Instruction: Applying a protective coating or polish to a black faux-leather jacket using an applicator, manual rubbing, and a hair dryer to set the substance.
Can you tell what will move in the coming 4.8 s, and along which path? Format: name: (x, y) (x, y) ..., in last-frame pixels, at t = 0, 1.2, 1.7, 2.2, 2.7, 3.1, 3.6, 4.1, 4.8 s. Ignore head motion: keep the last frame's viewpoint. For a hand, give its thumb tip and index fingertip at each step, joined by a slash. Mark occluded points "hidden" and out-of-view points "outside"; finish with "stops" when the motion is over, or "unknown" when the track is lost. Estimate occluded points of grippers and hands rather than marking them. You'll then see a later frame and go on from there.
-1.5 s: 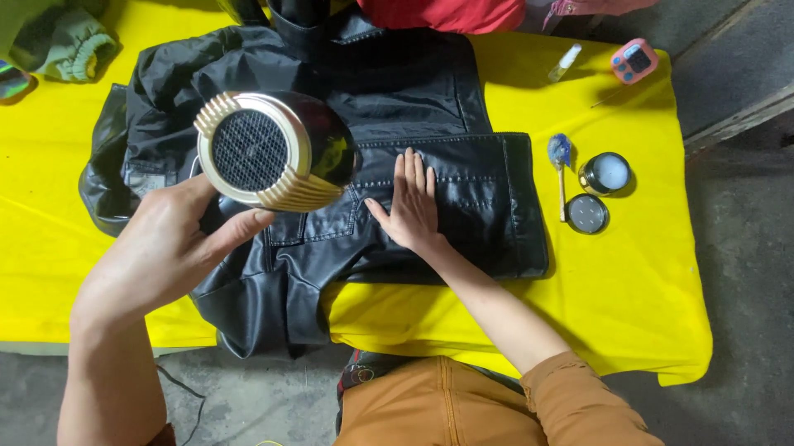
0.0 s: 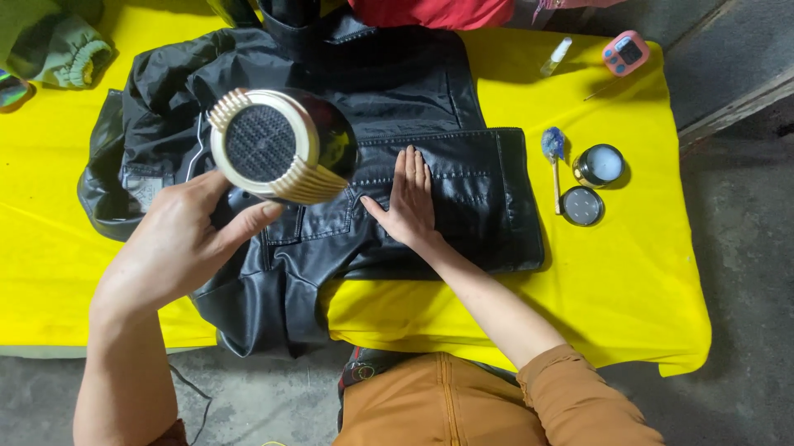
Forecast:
black and gold hair dryer: (284, 146) (276, 144) (269, 149) (277, 164) (271, 163) (242, 150) (233, 151) (249, 153) (283, 155)
left hand: (274, 211)/(252, 197) (270, 209)/(250, 200) (265, 211)/(253, 193) (268, 224)/(263, 205) (263, 222)/(256, 203) (245, 215)/(235, 206) (240, 214)/(234, 189) (248, 217)/(238, 205) (274, 215)/(264, 193)
right hand: (363, 199)/(402, 152) (363, 200)/(402, 152) (363, 200)/(401, 151) (364, 198)/(401, 151) (364, 198)/(401, 151) (353, 199)/(383, 150) (345, 204)/(362, 164) (362, 192)/(385, 149) (374, 190)/(410, 146)

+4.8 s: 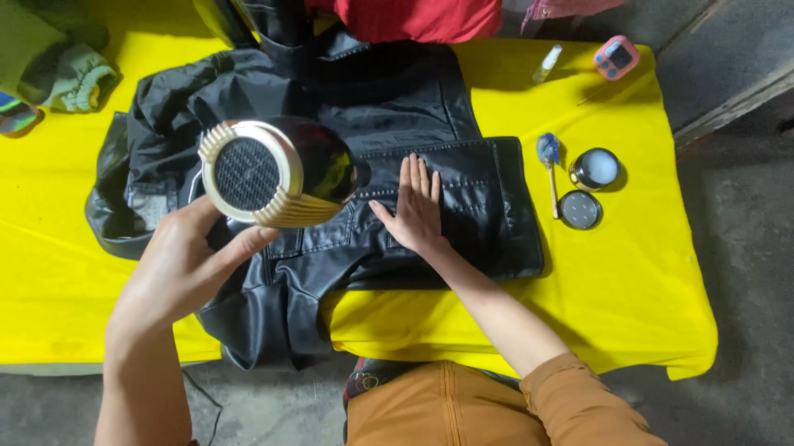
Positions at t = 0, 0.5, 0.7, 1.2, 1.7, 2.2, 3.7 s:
black and gold hair dryer: (278, 172) (278, 171) (272, 175) (237, 170) (261, 180) (257, 186) (2, 205)
left hand: (270, 230)/(261, 210) (269, 231)/(265, 208) (264, 235)/(259, 218) (241, 233)/(235, 218) (253, 240)/(247, 226) (254, 242)/(250, 227) (14, 240)/outside

